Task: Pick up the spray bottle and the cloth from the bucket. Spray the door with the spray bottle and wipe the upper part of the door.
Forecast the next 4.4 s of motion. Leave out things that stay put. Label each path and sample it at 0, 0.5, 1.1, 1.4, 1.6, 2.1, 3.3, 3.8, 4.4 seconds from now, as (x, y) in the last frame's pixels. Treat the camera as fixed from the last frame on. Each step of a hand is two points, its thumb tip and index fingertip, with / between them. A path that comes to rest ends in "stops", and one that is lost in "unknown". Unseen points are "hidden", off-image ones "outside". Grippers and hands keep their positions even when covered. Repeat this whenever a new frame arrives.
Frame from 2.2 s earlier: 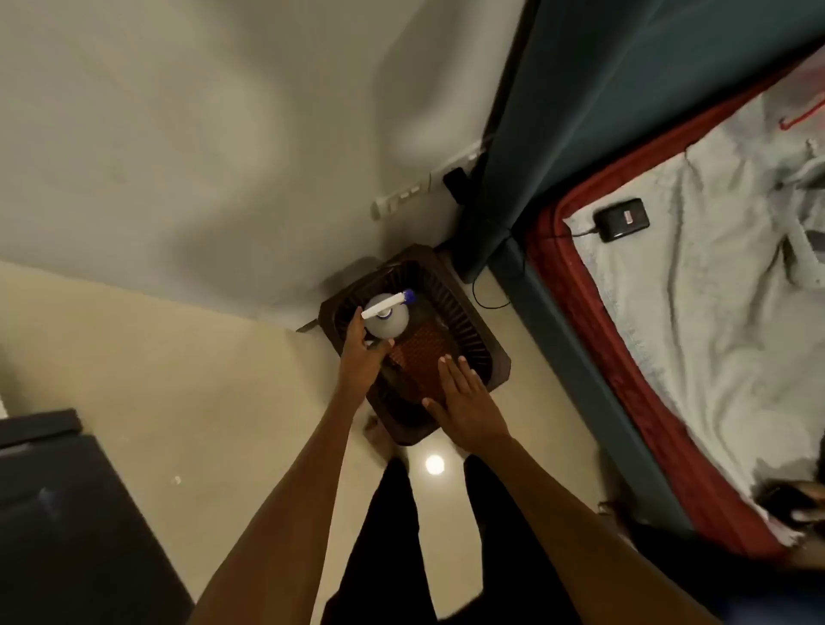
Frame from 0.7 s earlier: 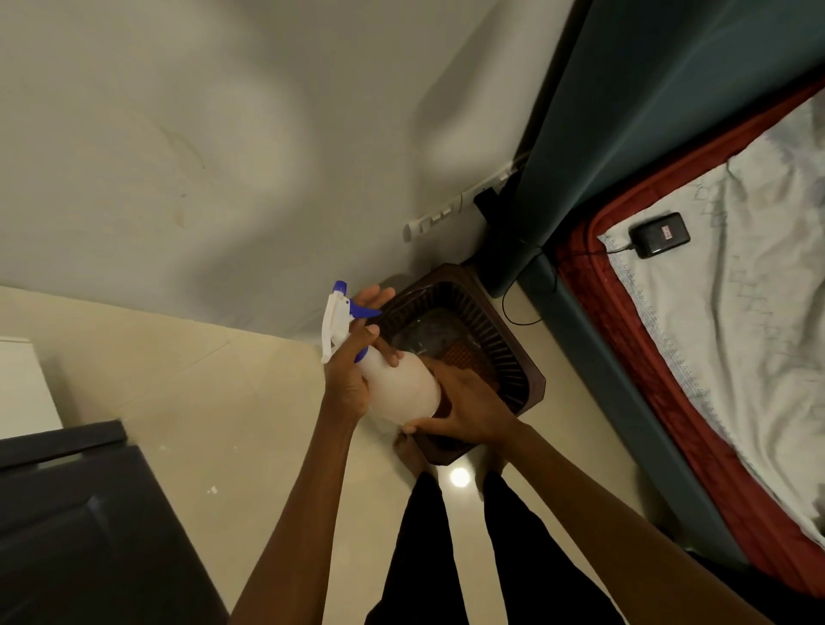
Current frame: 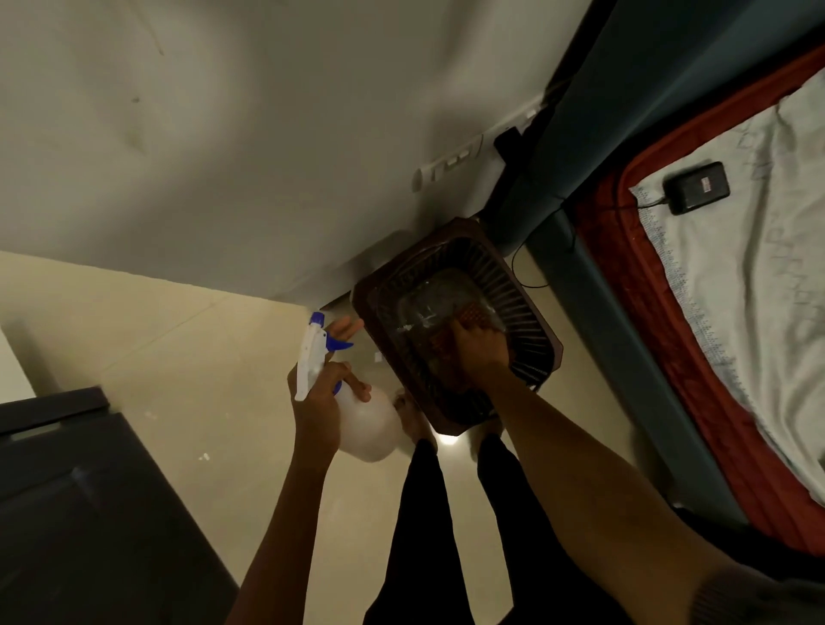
white spray bottle with blue trigger: (352, 405) (338, 419) outside outside outside hidden hidden hidden hidden
red checkered cloth: (458, 340) (459, 346) (323, 424) outside outside hidden hidden hidden hidden
left hand: (343, 364)/(340, 358) (330, 379)/(315, 367) outside/(145, 589) outside outside unknown
right hand: (453, 359)/(453, 318) (458, 357)/(453, 313) (345, 410)/(344, 384) outside/(61, 605) outside unknown

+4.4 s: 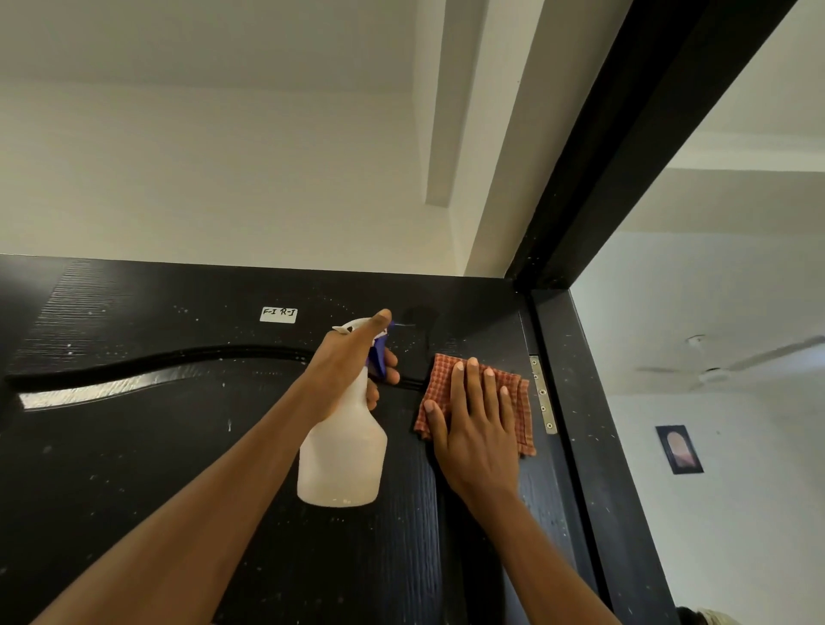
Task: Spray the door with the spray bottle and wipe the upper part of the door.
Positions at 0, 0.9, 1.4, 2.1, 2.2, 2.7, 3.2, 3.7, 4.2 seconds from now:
white spray bottle with blue trigger: (347, 432) (285, 441) (309, 455) (241, 475) (187, 461) (76, 471) (26, 470) outside outside
red checkered cloth: (477, 403) (473, 313) (477, 327) (474, 328) (423, 309) (308, 325) (249, 338) (281, 345) (53, 337)
left hand: (390, 311)/(393, 350) (334, 310)/(339, 342) (356, 319)/(359, 342) (286, 318)/(289, 348) (245, 306)/(246, 335) (144, 316)/(161, 344) (87, 312)/(110, 344) (34, 267)/(61, 315) outside
right hand: (434, 405)/(465, 365) (437, 302)/(465, 279) (435, 328)/(450, 292) (427, 303)/(463, 286) (385, 287)/(422, 271) (280, 325)/(296, 287) (211, 342)/(227, 300) (230, 325)/(281, 300) outside

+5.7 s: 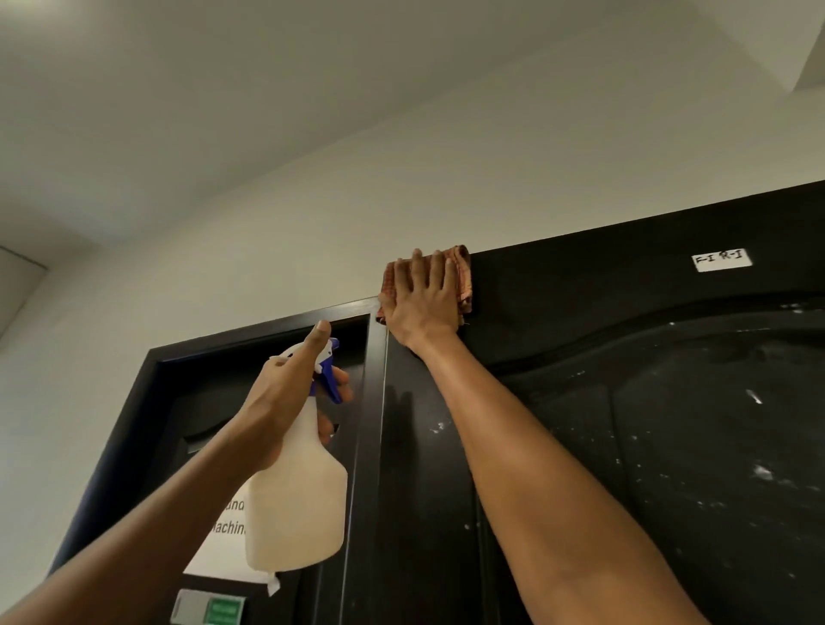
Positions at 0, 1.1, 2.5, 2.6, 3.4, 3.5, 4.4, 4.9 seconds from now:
white spray bottle with blue trigger: (300, 474) (277, 604) (344, 604) (369, 592) (527, 560) (515, 565) (446, 589) (507, 615)
red checkered cloth: (427, 285) (445, 521) (536, 423) (541, 411) (613, 381) (612, 386) (721, 380) outside
left hand: (323, 325)/(340, 346) (323, 414)/(350, 465) (387, 406)/(412, 453) (414, 396)/(436, 448) (524, 373)/(551, 430) (517, 377)/(543, 435) (463, 398)/(487, 450) (517, 414)/(540, 475)
right hand: (385, 293)/(404, 261) (422, 574)/(392, 513) (490, 455)/(489, 409) (513, 429)/(505, 388) (578, 404)/(565, 363) (577, 412)/(560, 362) (640, 376)/(669, 332) (764, 461)/(775, 388)

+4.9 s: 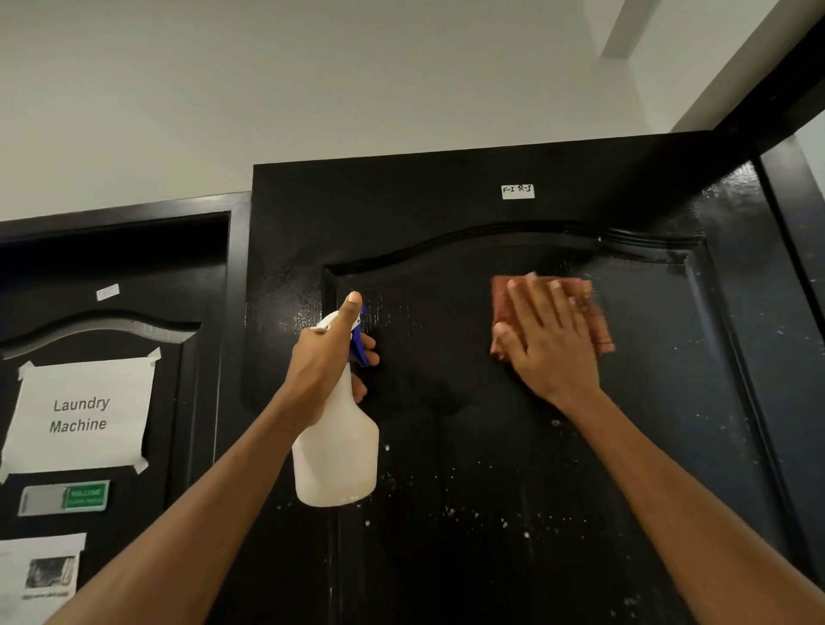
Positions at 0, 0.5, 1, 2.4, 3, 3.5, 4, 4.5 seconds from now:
white spray bottle with blue trigger: (336, 427) (217, 488) (144, 541) outside outside outside (195, 580) (205, 605)
red checkered cloth: (550, 316) (431, 337) (373, 414) (347, 460) outside (377, 409) (375, 401) (372, 383)
left hand: (353, 297)/(369, 342) (236, 346)/(260, 389) (172, 388)/(208, 426) (160, 485)/(210, 503) (213, 493)/(249, 521) (211, 474)/(244, 506) (231, 418)/(265, 450) (233, 453)/(265, 483)
right hand: (506, 327)/(523, 283) (385, 344)/(409, 304) (329, 426)/(354, 378) (303, 471)/(333, 417) outside/(345, 614) (339, 422)/(355, 376) (337, 415)/(350, 370) (334, 404)/(351, 364)

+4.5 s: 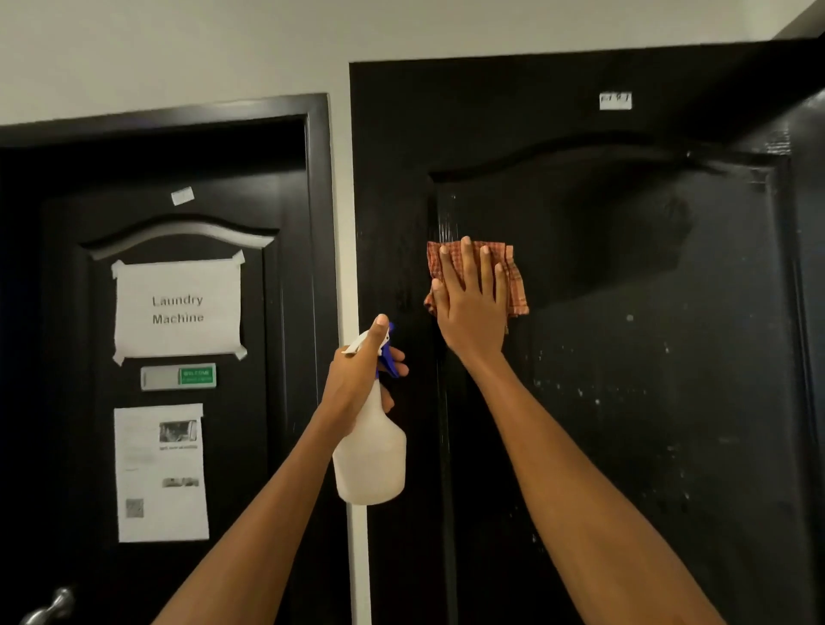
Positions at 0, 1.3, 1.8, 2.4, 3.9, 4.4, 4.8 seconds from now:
white spray bottle with blue trigger: (370, 433) (385, 539) (419, 489) (483, 453) (666, 357) (649, 325) (642, 326)
red checkered cloth: (476, 278) (499, 463) (647, 342) (655, 280) (789, 193) (685, 174) (711, 167)
left hand: (379, 327)/(396, 354) (405, 419)/(419, 444) (439, 371)/(453, 402) (496, 335)/(500, 366) (684, 241)/(663, 284) (666, 199)/(649, 246) (659, 203)/(641, 247)
right hand: (443, 296)/(454, 262) (472, 487)/(462, 445) (606, 327)/(640, 307) (626, 285)/(652, 253) (750, 199)/(765, 164) (646, 165)/(649, 135) (685, 172)/(684, 144)

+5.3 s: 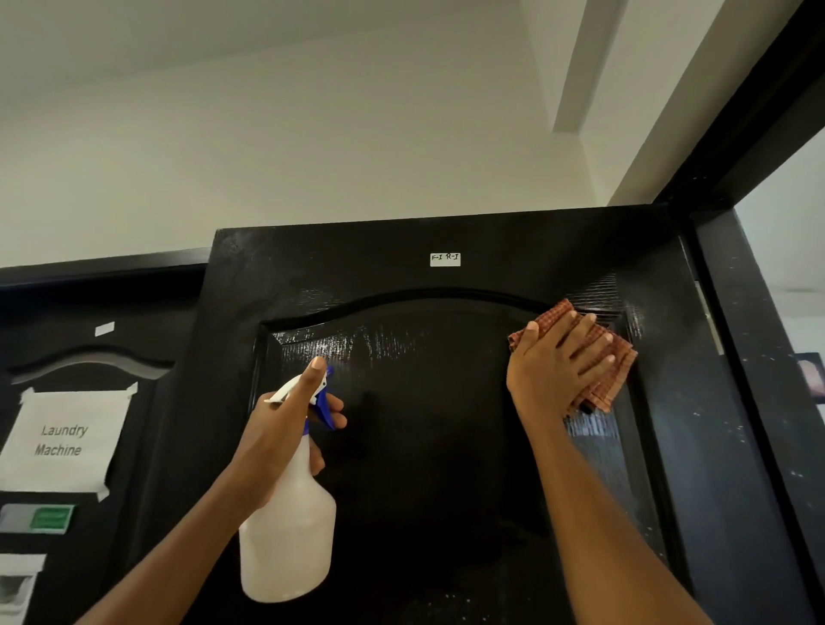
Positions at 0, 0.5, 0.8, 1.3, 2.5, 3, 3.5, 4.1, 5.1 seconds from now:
white spray bottle with blue trigger: (290, 508) (230, 470) (259, 478) (398, 493) outside outside outside outside outside
red checkered cloth: (574, 357) (420, 329) (361, 340) (571, 337) (747, 607) (726, 566) (683, 426) (680, 569) (631, 529)
left hand: (319, 367)/(339, 404) (263, 341)/(286, 371) (285, 350)/(311, 381) (426, 362)/(445, 401) (601, 522)/(623, 550) (597, 553)/(613, 593) (584, 497)/(592, 533) (569, 489)/(578, 531) (533, 532)/(538, 563)
right hand: (532, 331)/(572, 322) (375, 317)/(408, 294) (325, 362)/(327, 327) (540, 346)/(546, 309) outside/(698, 562) (673, 571)/(677, 513) (645, 441)/(650, 396) (633, 593)/(615, 530) (584, 546)/(604, 489)

